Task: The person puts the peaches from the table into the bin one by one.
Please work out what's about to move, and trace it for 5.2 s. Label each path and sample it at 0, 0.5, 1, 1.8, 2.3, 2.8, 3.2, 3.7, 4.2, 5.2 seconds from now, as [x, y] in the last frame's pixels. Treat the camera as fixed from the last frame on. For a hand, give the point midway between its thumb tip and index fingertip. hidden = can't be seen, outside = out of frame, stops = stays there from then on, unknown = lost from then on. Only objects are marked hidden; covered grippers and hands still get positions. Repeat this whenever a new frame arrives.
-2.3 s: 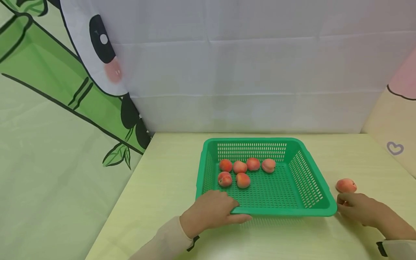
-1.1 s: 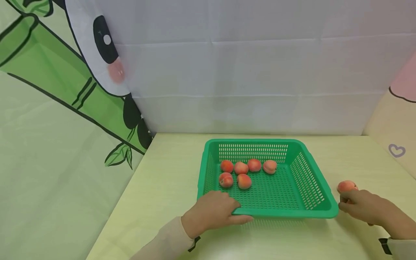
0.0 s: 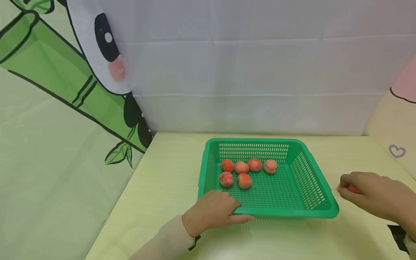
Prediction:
red and yellow peach: [354, 190] [341, 181] [333, 170] [317, 154] [312, 153] [301, 154] [295, 155] [288, 158] [280, 162] [277, 163]
right hand: [335, 191] [320, 181] [311, 170] [302, 158] [296, 157] [286, 158] [281, 159] [274, 161] [268, 166] [267, 167]

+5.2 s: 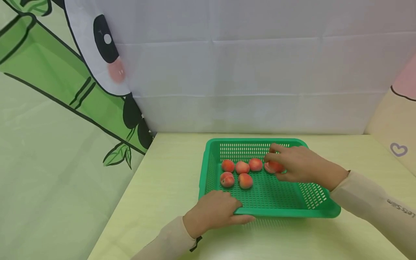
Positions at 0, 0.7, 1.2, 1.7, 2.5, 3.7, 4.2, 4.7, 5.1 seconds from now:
red and yellow peach: [276, 165] [273, 164] [272, 164] [268, 167] [264, 173] [261, 175] stops
right hand: [266, 170] [264, 166] [262, 167] [259, 169] [257, 174] [253, 176] stops

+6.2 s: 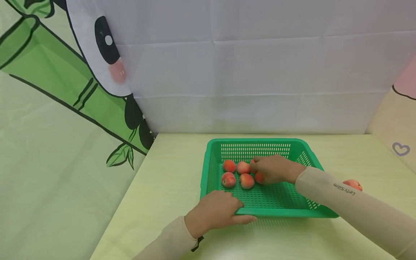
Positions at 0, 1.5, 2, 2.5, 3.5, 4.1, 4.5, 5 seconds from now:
red and yellow peach: [262, 178] [270, 191] stops
right hand: [253, 178] [275, 163] [290, 160] [310, 162] [342, 171] [338, 178] [334, 182] [332, 185]

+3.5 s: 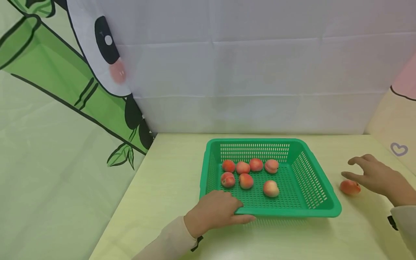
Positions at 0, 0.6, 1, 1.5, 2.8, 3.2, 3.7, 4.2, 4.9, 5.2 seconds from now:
red-orange peach: [350, 187] [350, 187] [350, 187] [348, 183] [347, 182] [347, 182] [347, 179] [346, 175] [341, 169] [340, 167]
right hand: [339, 169] [335, 175] [331, 179] [329, 182] [331, 183] [332, 183] [333, 181] [330, 178] [328, 170] [326, 168]

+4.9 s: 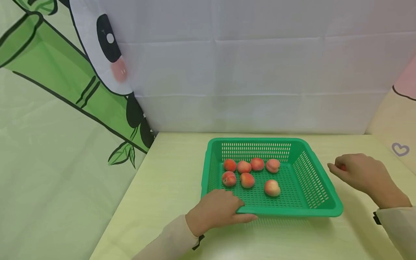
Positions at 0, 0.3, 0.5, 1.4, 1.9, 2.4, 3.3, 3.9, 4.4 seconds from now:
red-orange peach: [344, 168] [342, 166] [342, 166] [332, 151] [321, 140] [312, 138] [291, 142] [282, 150] [282, 162]
right hand: [330, 170] [328, 168] [328, 168] [311, 154] [310, 146] [297, 143] [277, 149] [274, 154] [277, 166]

